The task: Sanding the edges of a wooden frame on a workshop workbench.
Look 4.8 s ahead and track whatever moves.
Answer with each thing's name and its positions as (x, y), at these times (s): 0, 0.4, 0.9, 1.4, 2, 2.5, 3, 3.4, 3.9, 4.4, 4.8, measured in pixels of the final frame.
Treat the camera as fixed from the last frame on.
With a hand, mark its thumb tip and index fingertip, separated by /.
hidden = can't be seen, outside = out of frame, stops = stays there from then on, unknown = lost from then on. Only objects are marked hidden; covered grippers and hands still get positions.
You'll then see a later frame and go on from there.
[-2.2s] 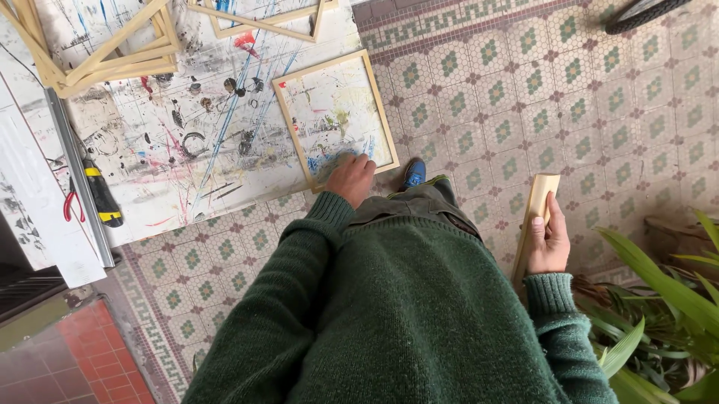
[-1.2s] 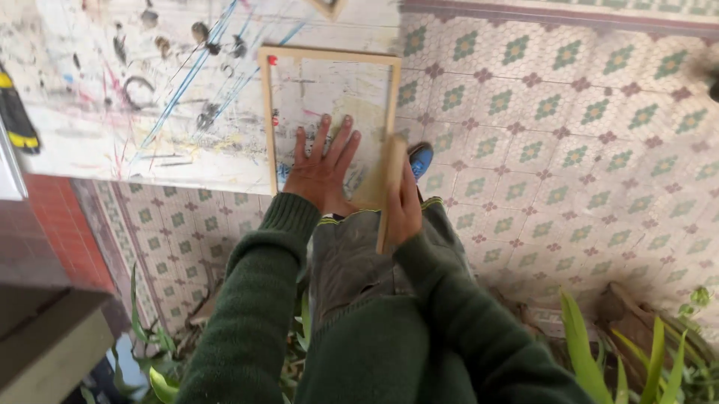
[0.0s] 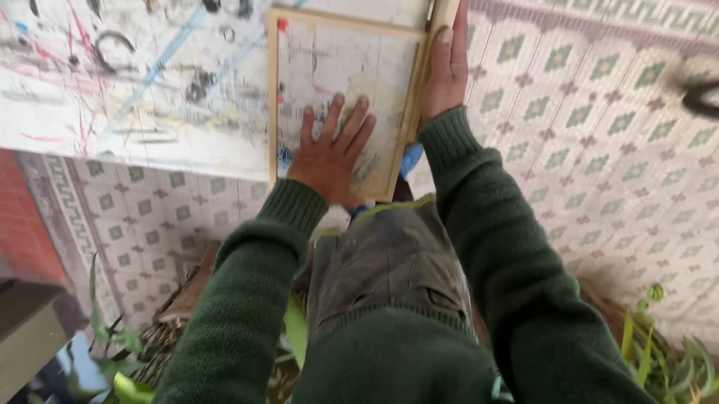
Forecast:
rectangular light wooden frame: (343, 109) (346, 106) (349, 109) (350, 108) (350, 104) (351, 102) (358, 100) (352, 96) (357, 93) stops
flat wooden sanding block: (434, 50) (430, 71) (428, 78) (432, 79) (412, 159) (409, 183) (414, 181) (411, 180) (411, 178) (411, 175) (418, 167)
left hand: (364, 205)/(370, 116) (364, 207)/(371, 116) (371, 206)/(374, 117) (366, 209)/(375, 117) (367, 187)/(376, 111) (363, 178)/(377, 108) (365, 181)/(382, 107) (370, 194)/(380, 107) (366, 190)/(382, 102) (358, 188)/(385, 98) (359, 192)/(386, 94)
right hand: (440, 56)/(456, 14) (439, 69)/(457, 30) (430, 80)/(454, 40) (449, 59)/(467, 23) (417, 153)/(434, 122) (419, 164)/(432, 132) (425, 164)/(439, 131) (416, 170)/(431, 140) (413, 169)/(430, 136) (411, 177)/(426, 147) (412, 174)/(425, 145)

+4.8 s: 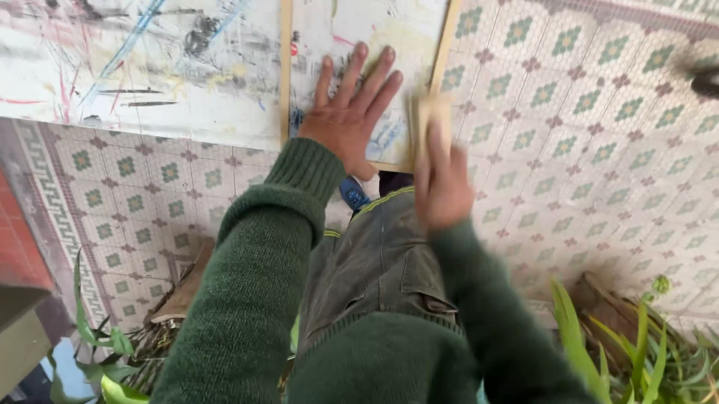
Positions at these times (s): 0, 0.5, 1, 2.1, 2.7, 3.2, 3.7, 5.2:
rectangular light wooden frame: (364, 65) (358, 72) (358, 67) (362, 72) (355, 77) (359, 77) (360, 85) (359, 86)
flat wooden sanding block: (430, 149) (422, 184) (424, 174) (467, 25) (432, 145) (428, 161) (433, 161) (461, 46)
left hand: (364, 179)/(396, 71) (359, 182)/(390, 77) (365, 178)/(388, 76) (363, 179)/(395, 78) (365, 190)/(387, 87) (369, 189)/(386, 88) (358, 191)/(388, 95) (369, 195)/(391, 97)
right hand: (423, 157)/(439, 124) (410, 198)/(420, 162) (418, 189)/(423, 154) (461, 45)/(474, 10) (425, 156)/(432, 121) (420, 165)/(427, 132) (425, 169)/(431, 137) (454, 69)/(471, 34)

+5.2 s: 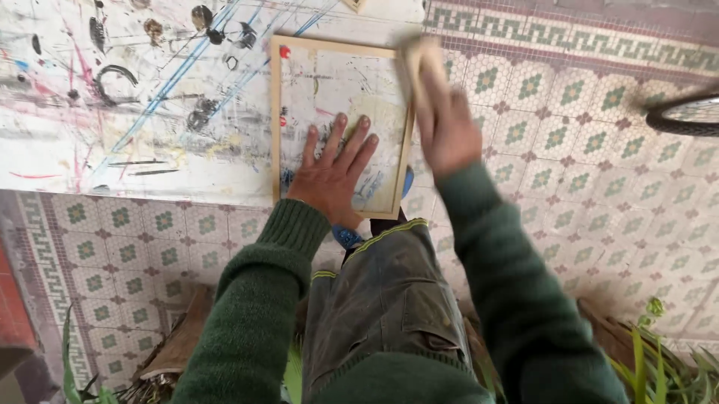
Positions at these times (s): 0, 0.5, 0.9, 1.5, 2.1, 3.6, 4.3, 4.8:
flat wooden sanding block: (429, 88) (433, 63) (418, 128) (428, 71) (418, 152) (400, 193) (428, 22) (419, 44)
right hand: (425, 107)/(436, 77) (427, 98)/(435, 61) (418, 145)/(431, 114) (439, 75)/(450, 38) (432, 131)/(431, 104) (417, 169)/(410, 136) (433, 41)/(441, 2) (424, 48)/(438, 16)

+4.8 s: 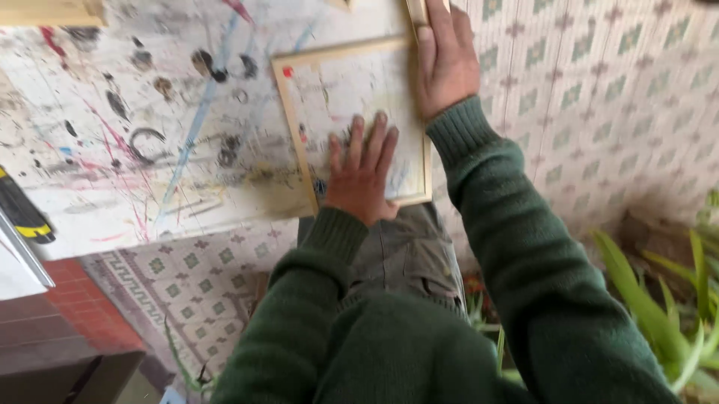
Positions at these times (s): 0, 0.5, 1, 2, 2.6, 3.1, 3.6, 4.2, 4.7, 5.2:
rectangular light wooden frame: (359, 126) (352, 134) (360, 144) (373, 273) (439, 309) (446, 322) (307, 279) outside outside outside
flat wooden sanding block: (425, 34) (509, 293) (516, 326) (518, 327) (514, 322) (461, 269) (370, 221) (372, 230) stops
left hand: (394, 209)/(391, 129) (391, 221)/(383, 140) (307, 191)/(312, 181) (392, 301)/(409, 285) (363, 313)/(383, 304) (299, 314)/(318, 310) (205, 316)/(203, 301) outside outside outside
right hand: (430, 38)/outside (498, 293)/(515, 272) (515, 307)/(534, 286) (514, 302)/(531, 277) (509, 295)/(527, 269) (452, 265)/(471, 221) (411, 188)/(409, 160) outside outside (559, 402)/(558, 396)

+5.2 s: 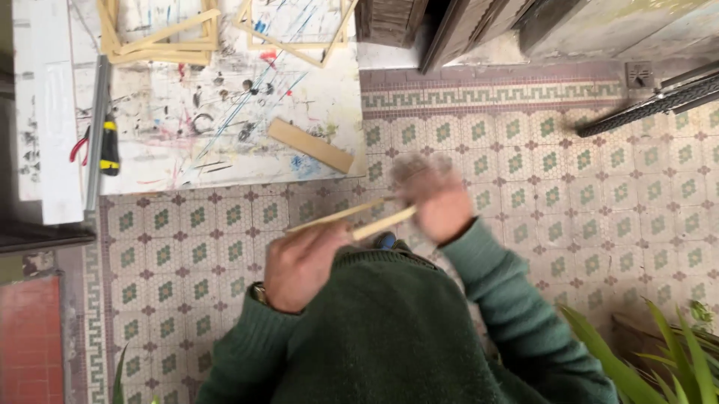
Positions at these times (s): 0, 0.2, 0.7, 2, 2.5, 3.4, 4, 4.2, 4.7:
rectangular light wooden frame: (365, 219) (358, 213) (314, 203) (306, 208) (315, 214) (329, 213) (311, 223) (330, 220) (325, 215)
left hand: (341, 231)/(342, 229) (316, 237)/(314, 224) (231, 223)/(233, 208) (286, 234)/(291, 222) (283, 238)/(280, 230) (279, 240)/(274, 237) (328, 245)/(311, 243) (309, 242)/(298, 243) (274, 237)/(272, 232)
right hand: (401, 191)/(394, 178) (382, 182)/(380, 169) (373, 171)/(377, 157) (349, 174)/(349, 159) (354, 178)/(353, 172) (388, 165)/(390, 152) (337, 201)/(328, 179) (362, 182)/(356, 174) (374, 180)/(375, 152)

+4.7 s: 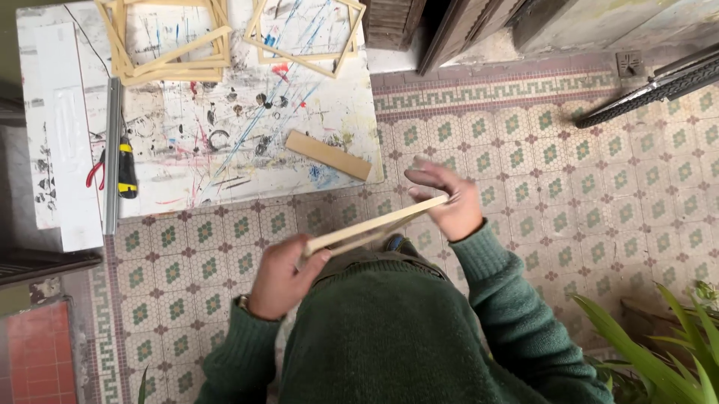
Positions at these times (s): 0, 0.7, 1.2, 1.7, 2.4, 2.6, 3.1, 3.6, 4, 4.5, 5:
rectangular light wooden frame: (373, 228) (369, 234) (386, 227) (412, 165) (351, 180) (331, 164) (293, 129) (329, 102) (351, 124) (313, 145) (297, 142)
left hand: (327, 254)/(323, 249) (384, 248)/(370, 236) (335, 257)/(338, 235) (319, 242)/(308, 205) (262, 215)/(276, 199) (249, 211)/(263, 196) (232, 204)/(241, 187) (262, 183)/(273, 168) (286, 200)/(295, 187) (254, 210)/(263, 196) (237, 207)/(246, 193)
right hand: (416, 190)/(415, 162) (384, 217)/(369, 190) (435, 228)/(426, 206) (494, 203)/(488, 178) (497, 201)/(483, 216) (516, 196)/(504, 223) (479, 206)/(477, 207) (402, 219)/(394, 221) (384, 195)/(377, 188) (467, 158)/(440, 162) (406, 167)/(405, 156)

